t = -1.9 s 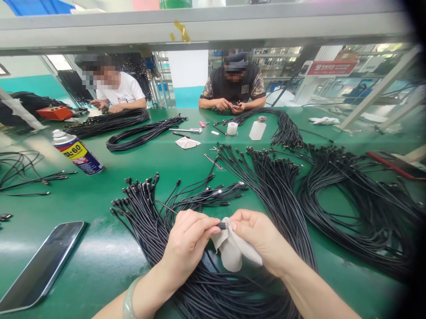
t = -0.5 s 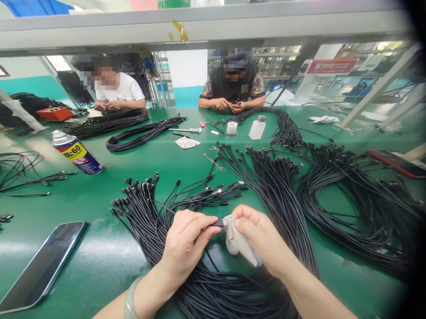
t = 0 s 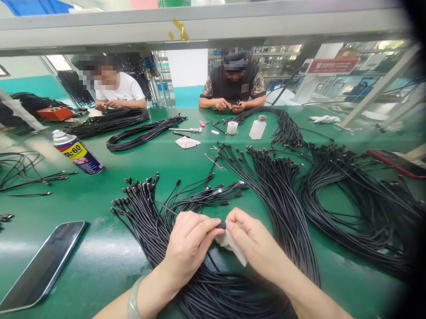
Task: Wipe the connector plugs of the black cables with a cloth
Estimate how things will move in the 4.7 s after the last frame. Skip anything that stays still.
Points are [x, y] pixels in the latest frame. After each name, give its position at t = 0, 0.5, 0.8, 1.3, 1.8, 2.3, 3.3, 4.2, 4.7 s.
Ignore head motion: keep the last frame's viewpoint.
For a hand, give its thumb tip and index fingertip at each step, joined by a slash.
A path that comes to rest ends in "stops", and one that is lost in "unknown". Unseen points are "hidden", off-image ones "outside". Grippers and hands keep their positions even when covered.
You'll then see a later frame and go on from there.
white cloth: [232, 245] [228, 240] [238, 230] [228, 234] [224, 230] [228, 231] [225, 237] [233, 239] [242, 222]
black cable with plug: [221, 226] [223, 227] [222, 225] [224, 226] [218, 223] [219, 223] [221, 224] [220, 224] [219, 198]
left hand: [218, 230]/[221, 224] [220, 230]/[223, 224] [218, 230]/[221, 224] [222, 230]/[223, 225] [212, 222]/[213, 230] [217, 225]/[219, 221] [218, 229]/[220, 223] [219, 228]/[219, 226] [208, 210]/[222, 201]
right hand: [227, 220]/[230, 232] [230, 220]/[232, 237] [244, 209]/[243, 230] [237, 216]/[236, 229] [232, 223]/[228, 228] [234, 215]/[232, 226] [228, 221]/[229, 233] [234, 217]/[233, 231] [247, 206]/[244, 214]

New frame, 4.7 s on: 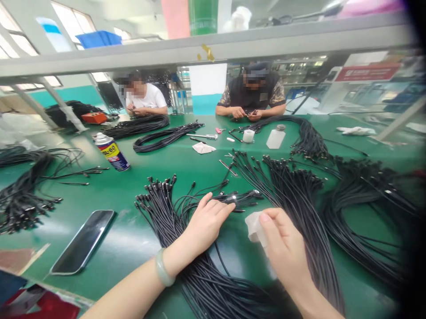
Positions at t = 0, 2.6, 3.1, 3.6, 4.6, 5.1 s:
white cloth: [256, 228] [253, 228] [251, 229] [251, 228] [248, 230] [251, 239]
black cable with plug: hidden hidden hidden hidden [132, 202] [229, 227]
right hand: [262, 213]/[258, 221] [261, 215]/[259, 218] [256, 214]/[255, 219] [254, 214]/[254, 219] [253, 215]/[251, 222] [250, 213]/[252, 226]

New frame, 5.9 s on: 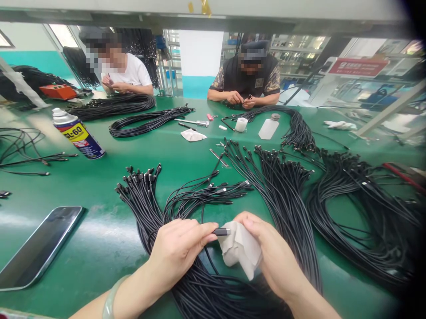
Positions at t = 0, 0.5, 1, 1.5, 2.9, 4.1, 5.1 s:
white cloth: [240, 247] [232, 254] [244, 246] [227, 234] [242, 251] [233, 247] [233, 253]
left hand: [212, 236]/[216, 228] [213, 238]/[217, 230] [211, 236]/[218, 231] [210, 237]/[215, 238] [212, 239]/[217, 232] stops
right hand: [242, 217]/[237, 237] [227, 234]/[233, 242] [244, 217]/[242, 234] [231, 241]/[224, 240] [233, 232]/[235, 237] [228, 234]/[235, 243] [232, 233]/[236, 241]

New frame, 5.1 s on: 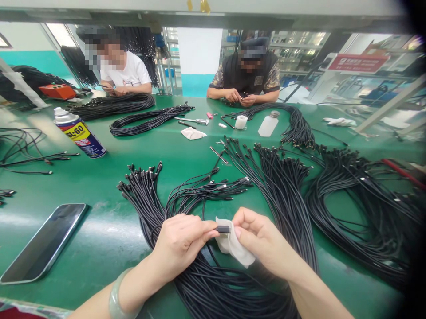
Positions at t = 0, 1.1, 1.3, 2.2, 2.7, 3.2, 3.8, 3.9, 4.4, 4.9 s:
white cloth: [234, 245] [232, 242] [228, 240] [232, 246] [223, 246] [223, 247] [226, 248] [225, 249] [224, 241] [224, 243]
right hand: [232, 226]/[236, 234] [234, 217]/[235, 232] [232, 226]/[231, 239] [235, 221]/[235, 239] [226, 229]/[229, 240] [225, 231]/[233, 242] [227, 228]/[233, 239] [226, 229]/[232, 241] [232, 224]/[237, 238] [231, 229]/[232, 240]

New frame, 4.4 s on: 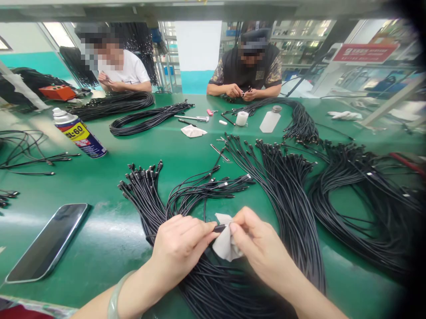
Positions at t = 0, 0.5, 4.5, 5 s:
white cloth: [226, 240] [226, 242] [240, 235] [224, 242]
small bunch of black cables: hidden hidden [177, 193] [209, 224]
left hand: [215, 233]/[216, 229] [217, 235]/[216, 234] [194, 212]/[191, 205] [205, 223]/[209, 218]
right hand: [234, 222]/[239, 236] [233, 227]/[234, 239] [243, 213]/[243, 222] [228, 222]/[229, 232]

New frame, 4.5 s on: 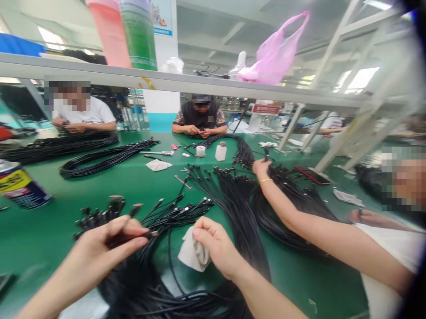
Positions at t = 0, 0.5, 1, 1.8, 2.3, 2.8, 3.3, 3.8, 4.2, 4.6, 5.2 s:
white cloth: [193, 251] [180, 263] [176, 255] [187, 254] [179, 258] [189, 246] [196, 243] [187, 246] [194, 242] [189, 251] [189, 254]
small bunch of black cables: [136, 226] [167, 249] [170, 266] [171, 261] [173, 265] [173, 258] [171, 244] [172, 240] [173, 237] [172, 236] [174, 242]
left hand: [153, 241]/[151, 235] [162, 249]/[167, 243] [162, 257]/[170, 256] [169, 256]/[168, 255] [167, 260]/[169, 259] [166, 254]/[169, 250] [159, 244]/[166, 240] [167, 239]/[170, 228] [164, 240]/[169, 231] [164, 240]/[168, 235] [164, 242]/[172, 236]
right hand: [192, 230]/[197, 240] [182, 242]/[186, 253] [182, 253]/[183, 263] [196, 239]/[193, 253] [189, 248]/[185, 260] [196, 240]/[193, 246] [205, 224]/[202, 232] [192, 229]/[197, 241] [199, 223]/[201, 236] [191, 230]/[193, 240] [186, 236]/[191, 243]

